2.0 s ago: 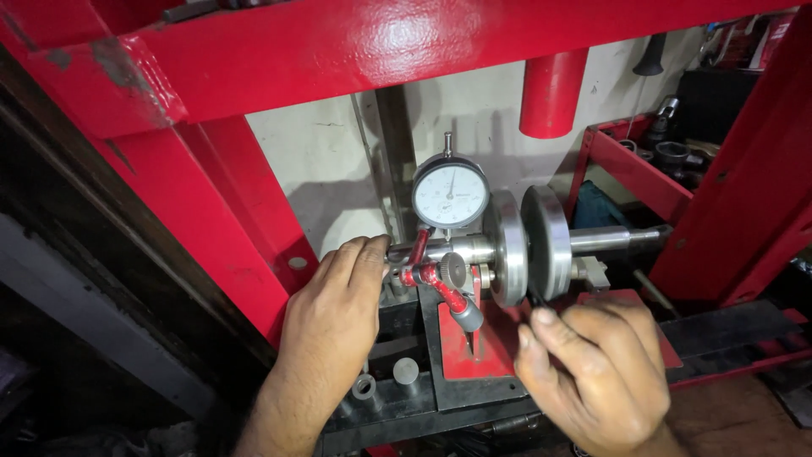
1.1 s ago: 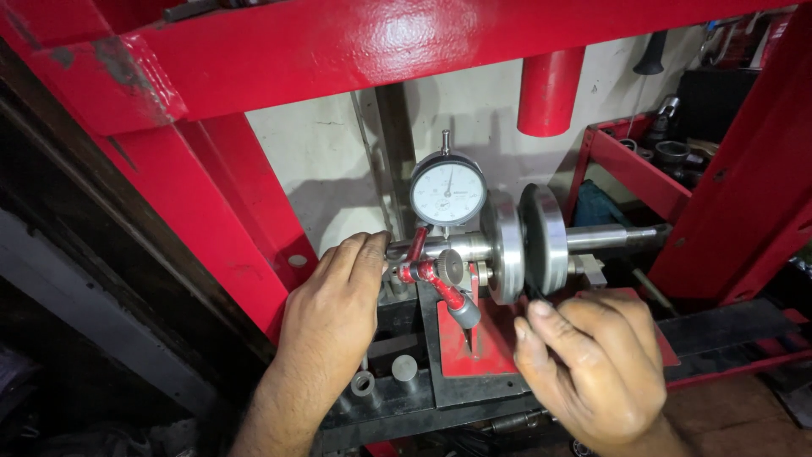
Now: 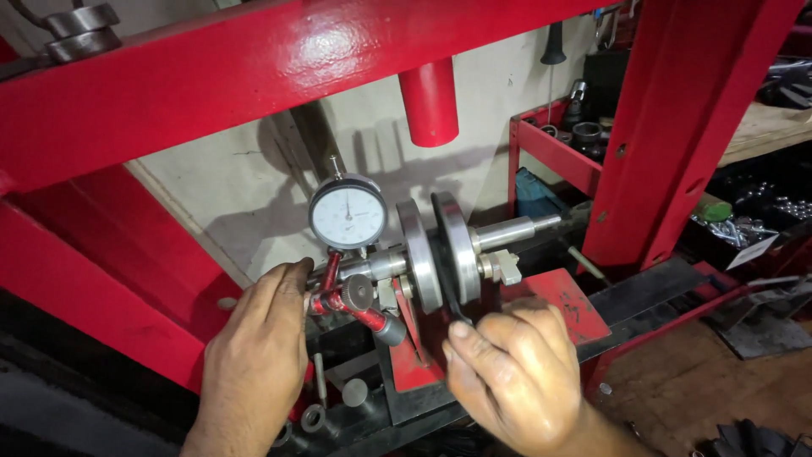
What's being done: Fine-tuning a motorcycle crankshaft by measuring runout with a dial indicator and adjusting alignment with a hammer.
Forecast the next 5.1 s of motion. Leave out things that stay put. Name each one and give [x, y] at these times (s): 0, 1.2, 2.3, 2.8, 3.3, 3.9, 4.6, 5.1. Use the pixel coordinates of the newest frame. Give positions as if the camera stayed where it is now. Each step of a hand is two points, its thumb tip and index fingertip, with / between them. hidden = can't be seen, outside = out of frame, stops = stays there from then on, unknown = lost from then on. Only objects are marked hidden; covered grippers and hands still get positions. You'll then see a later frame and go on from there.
left hand: [302, 303]/[302, 263] [297, 306]/[303, 264] [296, 307]/[300, 265] [294, 307]/[305, 263] [292, 311]/[305, 264] [295, 311]/[299, 265] [289, 320]/[300, 265] [286, 319]/[297, 264]
right hand: [450, 336]/[459, 330] [470, 394]/[492, 393] [455, 345]/[476, 349] [455, 355]/[472, 349] [463, 349]/[489, 365] [446, 356]/[464, 350] [440, 330]/[461, 328] [439, 350]/[456, 352]

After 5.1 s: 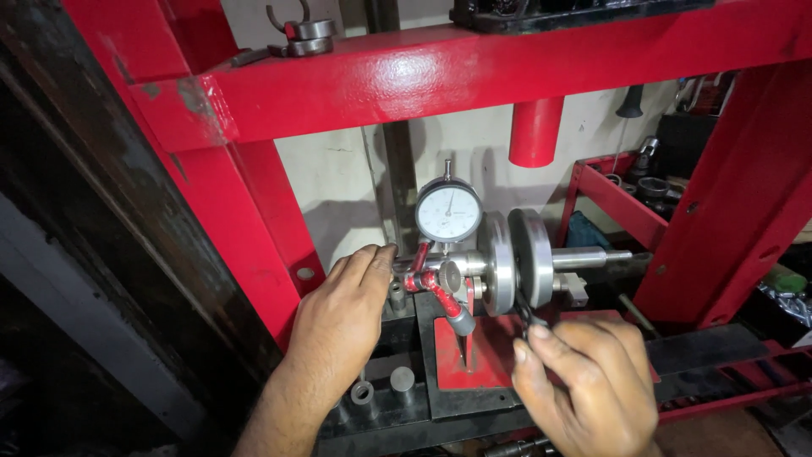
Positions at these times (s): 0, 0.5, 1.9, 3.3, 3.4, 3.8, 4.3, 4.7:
right hand: [519, 335]/[537, 338] [541, 359]/[566, 362] [512, 309]/[530, 305] stops

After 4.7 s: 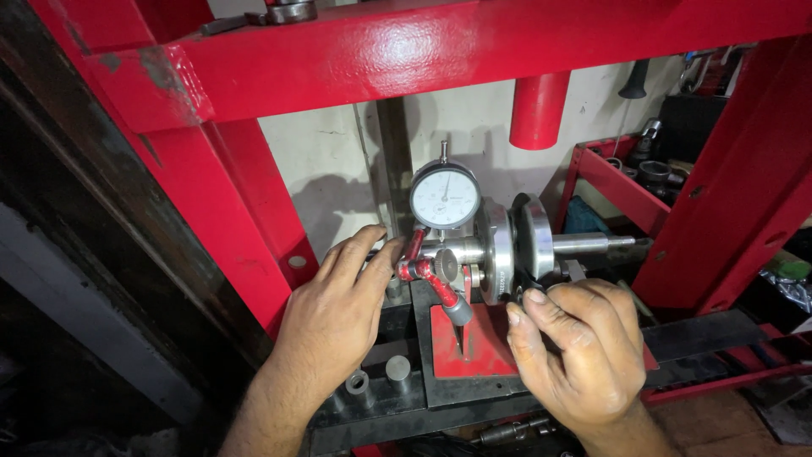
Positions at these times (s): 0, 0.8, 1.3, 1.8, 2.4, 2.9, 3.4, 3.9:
left hand: [373, 278]/[394, 243] [374, 277]/[396, 243] [382, 323]/[386, 294] [484, 301]/[524, 281] [481, 298]/[509, 261] [483, 298]/[511, 269] [477, 303]/[512, 270] [497, 313]/[552, 252]
right hand: [515, 302]/[533, 299] [512, 304]/[534, 300] [515, 310]/[536, 306] [527, 320]/[548, 314] [583, 250]/[572, 234] [594, 252]/[586, 237] [590, 250]/[583, 237] [596, 250]/[587, 232]

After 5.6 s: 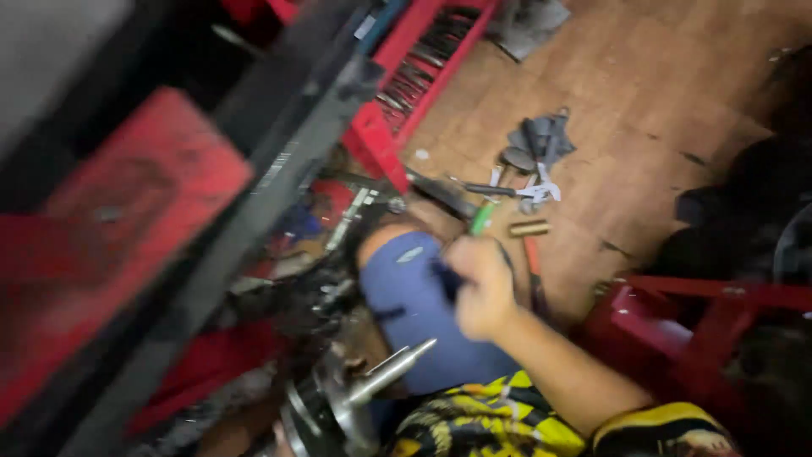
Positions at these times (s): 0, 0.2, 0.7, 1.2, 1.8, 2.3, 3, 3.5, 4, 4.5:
steel crankshaft with connecting rod: hidden [314, 453] [379, 377] [391, 377] [398, 385] [401, 383] [397, 383] [429, 423] [504, 338] outside
brass hammer with orange handle: [533, 255] [515, 291] [601, 384] [517, 391] [493, 404] [502, 407] [494, 408] hidden hidden hidden
right hand: [467, 309]/[458, 263] [505, 289]/[507, 286] [581, 407]/[593, 414] [529, 439]/[536, 398] [519, 452]/[517, 422] [510, 453]/[510, 415] [512, 455]/[514, 422] unknown

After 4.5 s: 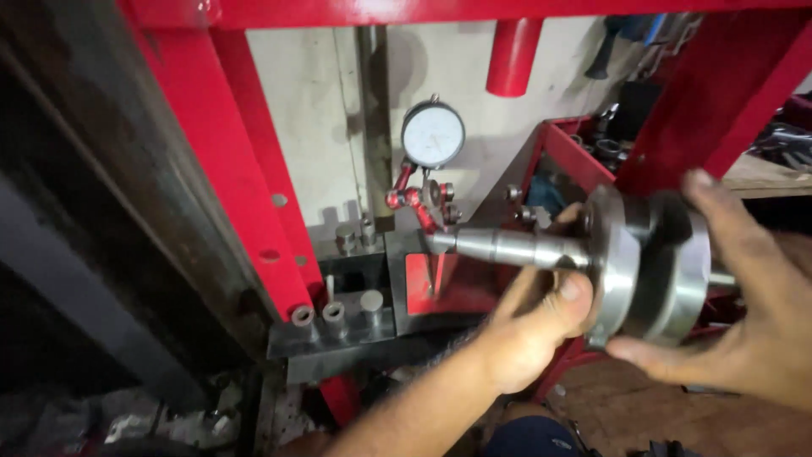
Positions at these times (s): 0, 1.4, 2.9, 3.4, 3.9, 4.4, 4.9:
steel crankshaft with connecting rod: [647, 267] [504, 165] [493, 156] [490, 170] [488, 168] [486, 177] [486, 178]
left hand: [578, 284]/[582, 209] [491, 272]/[476, 207] [497, 239]/[496, 150] [372, 227]/[345, 197] [394, 169]/[396, 134] [391, 170]/[396, 146] [390, 169]/[392, 154]
right hand: [620, 350]/[700, 182] [505, 186]/[527, 90] [509, 138]/[488, 144] [522, 162]/[496, 107] [514, 193]/[499, 112] [507, 191]/[501, 114] [478, 271]/[471, 236]

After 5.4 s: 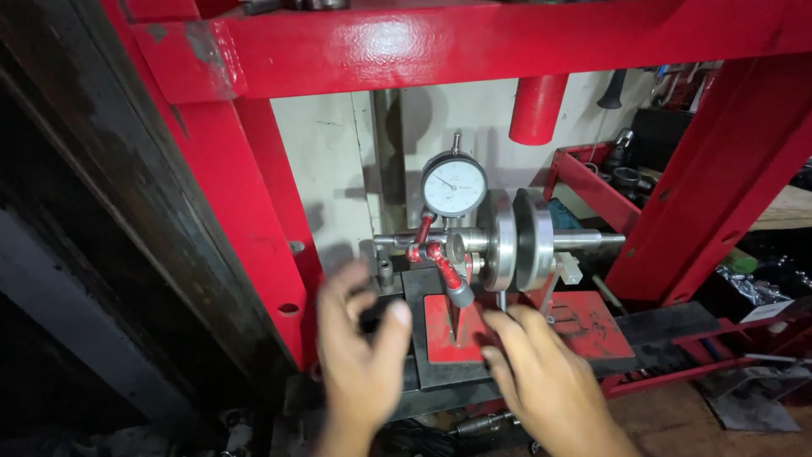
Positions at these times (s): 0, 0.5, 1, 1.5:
left hand: [397, 309]/[360, 270] [490, 378]/[486, 352] [485, 372]/[485, 356] [486, 372]/[485, 358]
right hand: [488, 356]/[488, 319] [515, 323]/[516, 285] [541, 325]/[571, 323] [512, 287]/[528, 284]

